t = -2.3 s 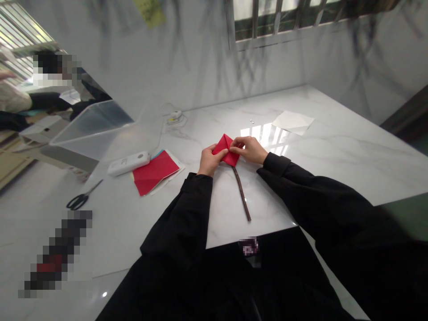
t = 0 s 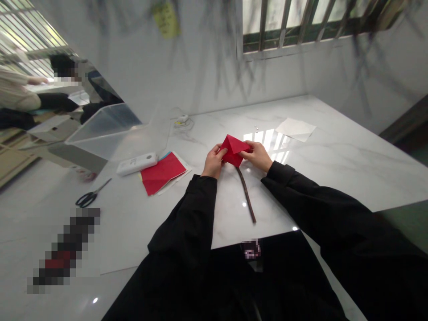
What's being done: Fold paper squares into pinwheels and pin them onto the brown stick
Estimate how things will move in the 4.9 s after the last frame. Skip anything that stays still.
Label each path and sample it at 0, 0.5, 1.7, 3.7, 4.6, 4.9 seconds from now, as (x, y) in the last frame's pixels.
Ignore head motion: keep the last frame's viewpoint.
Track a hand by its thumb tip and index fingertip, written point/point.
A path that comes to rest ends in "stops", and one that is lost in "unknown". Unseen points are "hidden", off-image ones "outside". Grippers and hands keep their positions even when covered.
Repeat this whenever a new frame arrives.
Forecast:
red paper square: (233, 151) (239, 149) (234, 146) (226, 150) (118, 110) (165, 171)
left hand: (230, 149)/(226, 147) (235, 155)/(230, 146) (222, 145)/(224, 151) (205, 142)/(210, 144) (178, 154)/(180, 147) (180, 184)/(178, 172)
right hand: (238, 152)/(239, 150) (244, 142)/(243, 143) (245, 149)/(243, 146) (239, 146)/(236, 140) (242, 145)/(238, 142) (242, 147)/(239, 144)

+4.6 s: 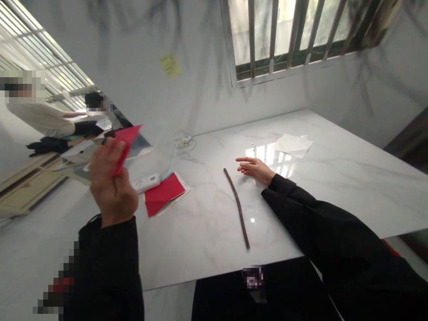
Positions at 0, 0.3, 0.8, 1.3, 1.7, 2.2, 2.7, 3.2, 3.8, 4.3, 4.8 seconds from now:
red paper square: (126, 144) (167, 192) (167, 187) (158, 193) (164, 193) stops
white paper square: (293, 145) (293, 145) (293, 145) (293, 145) (293, 145) (291, 142) (289, 144) (230, 159) (229, 166) (224, 168) (223, 170)
left hand: (178, 176)/(182, 169) (181, 203)/(181, 191) (177, 193)/(172, 185) (184, 180)/(177, 173) (220, 171)/(223, 171) (216, 171)/(219, 172) (217, 172)/(221, 172) (224, 169)/(215, 160) (216, 167)/(219, 163) (219, 168)/(219, 167) unknown
right hand: (238, 165)/(236, 161) (238, 166)/(236, 163) (239, 167)/(236, 164) (238, 166)/(236, 164) (240, 163)/(240, 162) (282, 149)/(288, 141) (297, 144)/(293, 135) (242, 149)/(246, 150) (240, 161)/(244, 161) (235, 160)/(235, 167) (236, 163)/(237, 162)

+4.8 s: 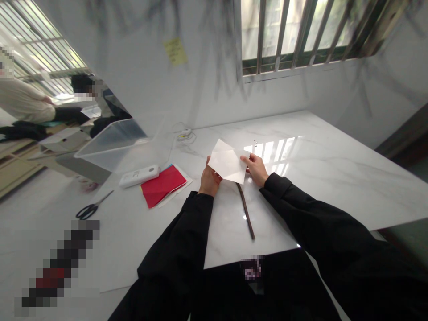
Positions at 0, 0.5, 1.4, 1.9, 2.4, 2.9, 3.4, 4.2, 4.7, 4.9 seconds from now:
white paper square: (227, 162) (228, 161) (230, 170) stops
right hand: (240, 156)/(240, 157) (243, 156)/(243, 157) (235, 161)/(238, 165) (233, 167)/(234, 160) (232, 168)/(231, 162) (232, 166)/(233, 169) (232, 167)/(234, 170) (232, 167)/(233, 169) (232, 167)/(234, 169) (233, 164)/(237, 171)

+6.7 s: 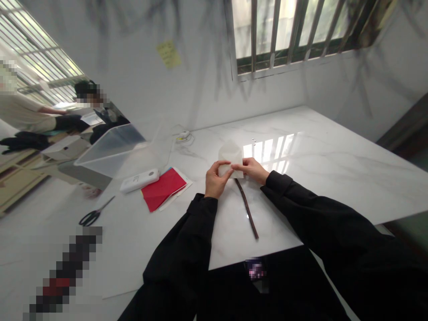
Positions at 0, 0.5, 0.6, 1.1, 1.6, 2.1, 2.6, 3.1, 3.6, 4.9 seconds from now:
white paper square: (231, 160) (228, 160) (227, 160) (227, 161) (226, 160) (227, 160) (227, 177) stops
left hand: (235, 169)/(230, 163) (232, 167)/(212, 152) (231, 167)/(215, 154) (229, 167)/(226, 165) (229, 166)/(226, 164) (229, 165)/(226, 164) (223, 169)/(222, 167) (223, 169)/(218, 162) (225, 169)/(223, 168) (229, 171)/(226, 171)
right hand: (230, 166)/(233, 169) (230, 165)/(231, 168) (231, 164)/(233, 168) (231, 165)/(234, 169) (229, 171)/(232, 176) (229, 170)/(231, 175) (230, 179)/(234, 183) (229, 178)/(230, 184) (229, 172)/(229, 178) (229, 171)/(231, 177)

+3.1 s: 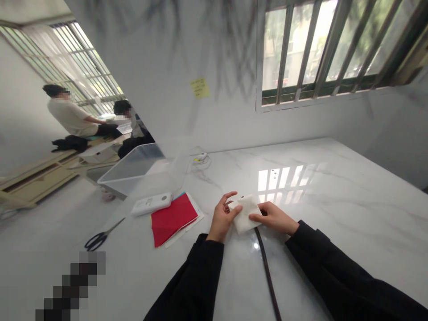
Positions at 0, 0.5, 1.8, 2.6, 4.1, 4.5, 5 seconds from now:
left hand: (244, 206)/(237, 194) (245, 206)/(242, 202) (250, 209)/(246, 205) (249, 208)/(243, 200) (247, 206)/(242, 198) (249, 207)/(245, 200) (249, 207)/(246, 200)
right hand: (249, 217)/(249, 221) (249, 209)/(248, 214) (249, 208)/(251, 214) (255, 200)/(259, 209) (252, 203)/(251, 208) stops

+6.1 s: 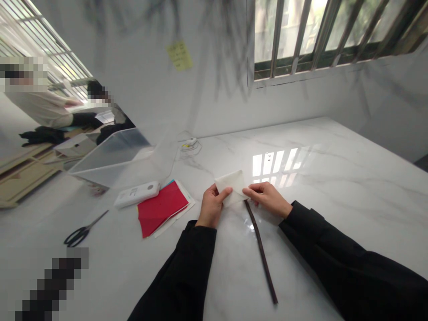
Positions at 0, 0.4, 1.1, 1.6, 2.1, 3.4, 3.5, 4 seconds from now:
white paper square: (231, 188) (230, 186) (237, 188) (238, 188) stops
left hand: (234, 188)/(232, 182) (231, 186)/(228, 180) (238, 189)/(234, 181) (240, 191)/(235, 181) (242, 192)/(237, 181) stops
right hand: (243, 188)/(247, 199) (246, 185)/(250, 198) (270, 160)/(272, 158) (273, 163)/(274, 163) (270, 171)/(270, 169) (249, 187)/(250, 186) (249, 189)/(249, 187) (246, 194)/(246, 192)

